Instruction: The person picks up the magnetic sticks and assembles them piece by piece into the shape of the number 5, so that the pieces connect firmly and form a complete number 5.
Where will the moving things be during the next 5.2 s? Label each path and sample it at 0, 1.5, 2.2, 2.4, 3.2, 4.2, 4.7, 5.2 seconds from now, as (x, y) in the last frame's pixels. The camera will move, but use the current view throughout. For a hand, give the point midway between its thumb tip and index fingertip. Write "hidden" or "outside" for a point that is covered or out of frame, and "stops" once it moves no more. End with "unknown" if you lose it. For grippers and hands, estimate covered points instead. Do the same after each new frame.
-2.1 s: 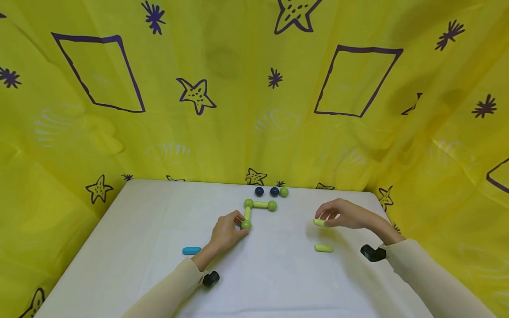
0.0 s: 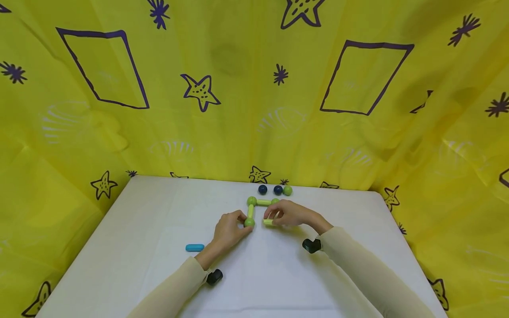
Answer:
right hand: (273, 223) (266, 224) (272, 220) (279, 214) (302, 201) (292, 189) stops

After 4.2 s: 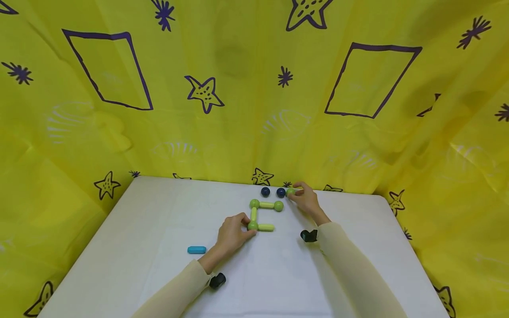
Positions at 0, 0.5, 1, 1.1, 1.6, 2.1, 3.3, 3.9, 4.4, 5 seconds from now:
green magnetic ball: (290, 192) (290, 192) (290, 193) (291, 194) (296, 203) (293, 215) (280, 226) stops
right hand: (295, 192) (295, 193) (295, 194) (295, 195) (299, 204) (297, 216) (284, 227) (283, 228) (283, 228) (299, 228)

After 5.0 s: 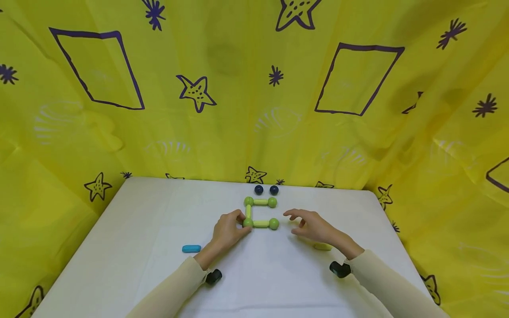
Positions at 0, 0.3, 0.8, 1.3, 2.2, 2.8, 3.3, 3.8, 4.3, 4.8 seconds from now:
light green magnetic stick: (322, 246) (322, 246) (322, 246) (322, 245) (324, 242) (322, 227) (313, 230) (299, 235) (286, 237) (279, 236)
right hand: (292, 224) (306, 232) (319, 243) (322, 248) (325, 243) (324, 228) (315, 233) (301, 237) (288, 239) (281, 237)

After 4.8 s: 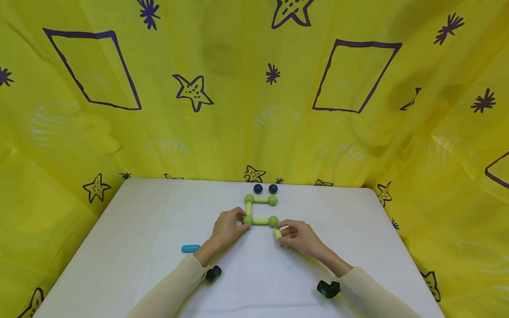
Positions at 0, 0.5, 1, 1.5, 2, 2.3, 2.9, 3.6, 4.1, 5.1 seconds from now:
right hand: (280, 236) (278, 234) (276, 234) (276, 234) (276, 234) (277, 235) (285, 232) (292, 222) (291, 214) (283, 192)

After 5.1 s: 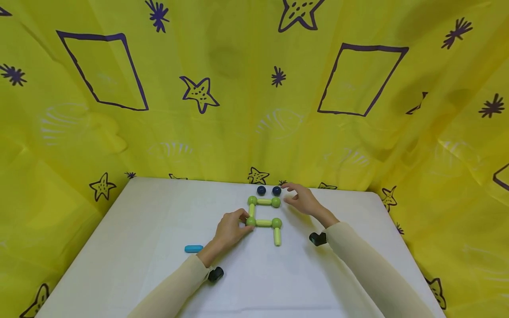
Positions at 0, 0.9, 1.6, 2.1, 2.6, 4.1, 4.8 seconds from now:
dark blue magnetic ball: (277, 191) (276, 190) (277, 190) (283, 191) (293, 195) (289, 239) (285, 249)
right hand: (286, 194) (280, 191) (280, 191) (286, 192) (297, 197) (294, 243) (289, 251)

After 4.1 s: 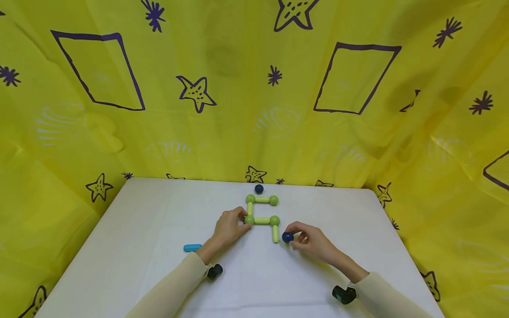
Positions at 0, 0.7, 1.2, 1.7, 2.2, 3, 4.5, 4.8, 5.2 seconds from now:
dark blue magnetic ball: (287, 237) (283, 246) (282, 247) (283, 248) (284, 248) (284, 248) (284, 249) (283, 250) (279, 246)
left hand: (253, 222) (254, 220) (254, 221) (257, 218) (272, 223) (281, 233) stops
right hand: (292, 240) (287, 248) (285, 250) (286, 249) (287, 250) (287, 251) (289, 251) (287, 251) (283, 248)

